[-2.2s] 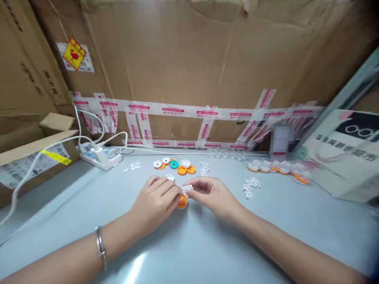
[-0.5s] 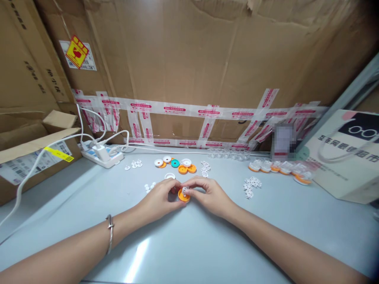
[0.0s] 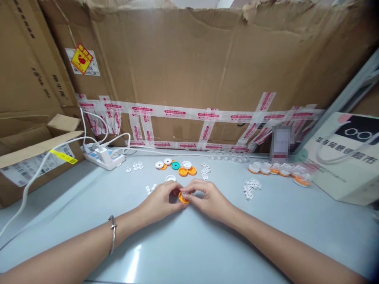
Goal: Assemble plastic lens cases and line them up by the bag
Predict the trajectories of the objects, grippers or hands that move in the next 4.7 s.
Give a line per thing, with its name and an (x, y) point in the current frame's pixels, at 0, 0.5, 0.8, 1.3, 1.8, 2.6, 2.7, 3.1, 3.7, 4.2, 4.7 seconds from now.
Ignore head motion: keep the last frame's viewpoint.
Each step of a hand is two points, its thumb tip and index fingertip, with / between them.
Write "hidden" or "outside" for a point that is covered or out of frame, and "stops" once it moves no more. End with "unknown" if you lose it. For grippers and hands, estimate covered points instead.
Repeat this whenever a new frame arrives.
orange round case base: (184, 199) (183, 197) (181, 193) (181, 191) (185, 189) (183, 187) (183, 187) (184, 192) (179, 188) stops
small white dice: (184, 192) (183, 192) (181, 188) (181, 186) (185, 182) (184, 179) (184, 179) (185, 185) (182, 181) (184, 179) (183, 184)
clear plastic dome cover: hidden hidden hidden (211, 157) (189, 168) (186, 177) (185, 177) (186, 183) (183, 179) (184, 177) (185, 181)
left hand: (185, 203)/(185, 196) (186, 203)/(186, 193) (183, 200)/(185, 192) (184, 200)/(186, 188) (187, 194)/(185, 183) (185, 192)/(185, 182) (184, 192)/(184, 183) (185, 198)/(187, 187) (184, 191)/(184, 181) (180, 188)/(185, 182) (184, 191)/(187, 185)
right hand: (185, 196)/(179, 195) (191, 182)/(188, 167) (214, 155)/(212, 149) (209, 158)/(207, 153) (193, 174)/(190, 163) (188, 181)/(183, 174) (188, 182)/(184, 177) (187, 188)/(183, 183) (180, 182)/(188, 179) (187, 175)/(189, 172) (183, 179)/(187, 176)

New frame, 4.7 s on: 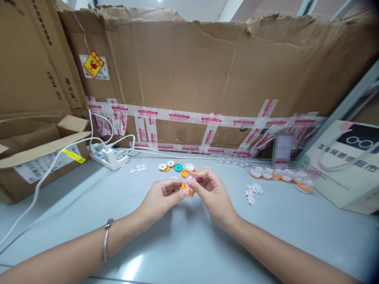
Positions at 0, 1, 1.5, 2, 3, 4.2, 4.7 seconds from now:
orange round case base: (188, 190) (185, 182) (184, 184) (186, 187) (186, 186) (186, 187) (186, 193)
small white dice: (189, 185) (182, 175) (182, 175) (180, 178) (181, 180) (181, 178) hidden
clear plastic dome cover: (191, 183) (182, 174) (182, 175) (181, 177) (181, 178) (181, 180) (188, 187)
left hand: (191, 192)/(193, 187) (185, 184)/(189, 174) (185, 185)/(188, 178) (187, 187)/(189, 190) (189, 190)/(189, 191) (188, 189)/(191, 183) (190, 198)/(194, 184)
right hand: (190, 180)/(193, 178) (189, 182)/(185, 180) (189, 185)/(183, 181) (189, 183)/(188, 186) (192, 183)/(188, 187) (190, 176)/(181, 186) (182, 185)/(182, 181)

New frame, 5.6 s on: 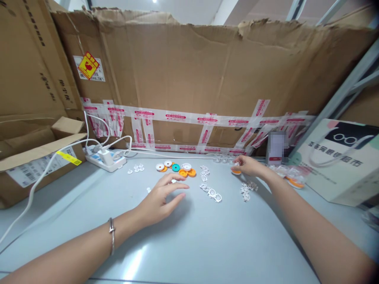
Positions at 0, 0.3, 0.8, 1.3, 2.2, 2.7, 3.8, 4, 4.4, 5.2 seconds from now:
clear plastic dome cover: (236, 166) (242, 167) (243, 167) stops
white round case base: (173, 180) (173, 180) (173, 180) (180, 192) (189, 204) (187, 186) (186, 183) stops
white round case base: (160, 166) (160, 166) (160, 166) (160, 166) (160, 166) (160, 166) (186, 200) (186, 205) stops
left hand: (182, 195)/(191, 189) (181, 193)/(190, 188) (166, 169)/(173, 168) (178, 196)/(179, 196) (142, 164)/(144, 169) (188, 208)/(189, 211) (178, 199)/(183, 206) (180, 206)/(185, 210) (141, 188)/(144, 187) (130, 190)/(131, 191)
right hand: (233, 169)/(235, 164) (240, 170)/(239, 165) (232, 159)/(232, 155) (211, 167)/(210, 167) (189, 216)/(187, 206) (186, 188)/(182, 185) (196, 176)/(193, 178) (193, 185)/(191, 188) (194, 192)/(192, 195) (188, 216)/(184, 199)

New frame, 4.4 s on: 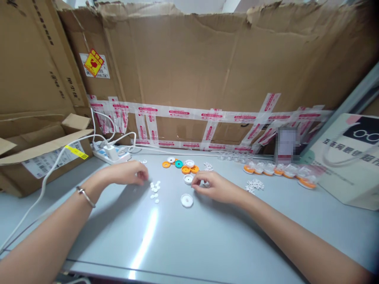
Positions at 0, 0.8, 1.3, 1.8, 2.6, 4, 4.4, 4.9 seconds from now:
white round case base: (187, 200) (186, 200) (182, 196) (185, 195) (183, 190) stops
left hand: (143, 183)/(147, 182) (133, 184)/(134, 185) (179, 187)/(179, 190) (181, 195)/(183, 197) (173, 194)/(182, 187) (171, 196)/(182, 190) (171, 195)/(183, 190) (161, 173)/(168, 170)
right hand: (195, 188)/(193, 191) (189, 211)/(186, 195) (182, 202)/(180, 195) (181, 202)/(181, 196) (185, 198)/(181, 183) (185, 194)/(181, 191) (185, 194)/(182, 194) (184, 196)/(180, 191)

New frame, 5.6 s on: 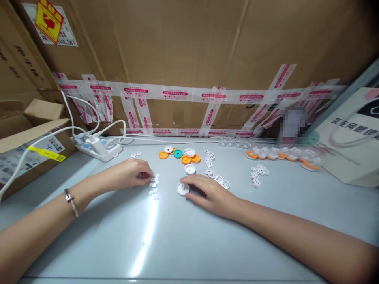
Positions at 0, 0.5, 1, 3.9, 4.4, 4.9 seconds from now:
small white plastic gear: (152, 178) (182, 256) hidden hidden (179, 187) (183, 187)
left hand: (150, 178)/(153, 181) (169, 186)/(175, 188) (170, 189)/(178, 187) unknown

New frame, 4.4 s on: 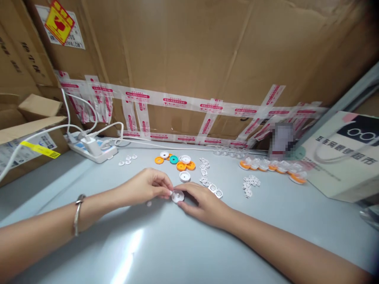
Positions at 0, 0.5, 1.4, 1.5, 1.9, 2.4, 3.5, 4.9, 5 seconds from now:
small white plastic gear: hidden hidden hidden hidden (148, 189) (149, 191) (178, 193) hidden hidden
left hand: (172, 190)/(173, 190) (177, 192)/(178, 195) (176, 191)/(175, 194) (175, 187)/(175, 191) (150, 181)/(153, 183) (150, 191)/(151, 195) (168, 212)/(179, 204) (165, 199)/(174, 194) (165, 198)/(173, 194)
right hand: (181, 204)/(173, 193) (180, 202)/(173, 190) (180, 202)/(176, 190) (181, 201)/(176, 189) (182, 201)/(175, 192) (184, 200)/(177, 191) (187, 196)/(181, 197) (198, 165)/(192, 163) (194, 163)/(188, 161)

